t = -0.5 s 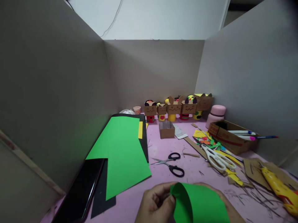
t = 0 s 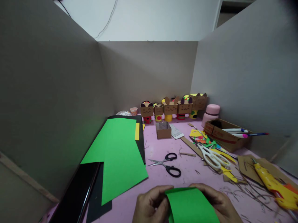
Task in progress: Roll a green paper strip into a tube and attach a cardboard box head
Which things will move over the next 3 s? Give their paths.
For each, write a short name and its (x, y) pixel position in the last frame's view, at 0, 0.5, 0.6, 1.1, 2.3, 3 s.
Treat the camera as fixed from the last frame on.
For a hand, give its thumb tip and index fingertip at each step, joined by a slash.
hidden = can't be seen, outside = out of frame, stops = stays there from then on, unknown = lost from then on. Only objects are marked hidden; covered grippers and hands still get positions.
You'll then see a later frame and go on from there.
green paper strip: (191, 206) (184, 205) (182, 204) (181, 207) outside outside
right hand: (193, 203)/(185, 192) (191, 192)/(182, 192) (190, 192)/(182, 192) (187, 192)/(186, 198) outside outside

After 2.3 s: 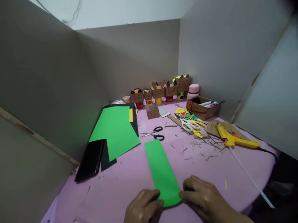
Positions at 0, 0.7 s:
left hand: (161, 207)/(164, 206) (166, 207)/(171, 204)

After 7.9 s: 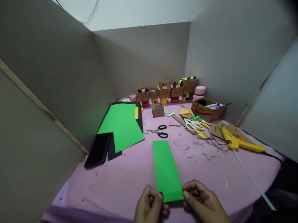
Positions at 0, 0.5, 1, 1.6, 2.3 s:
right hand: (184, 191)/(183, 194) (182, 197)/(179, 197) (185, 199)/(180, 206) (184, 191)/(183, 199) (184, 191)/(183, 197)

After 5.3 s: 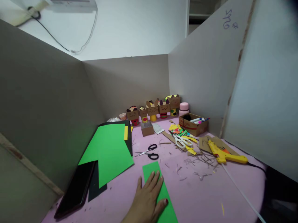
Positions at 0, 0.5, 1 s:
green paper strip: (160, 193) (158, 182) (157, 179)
left hand: (167, 200)/(165, 178) (153, 173)/(152, 159) (153, 172)/(152, 159)

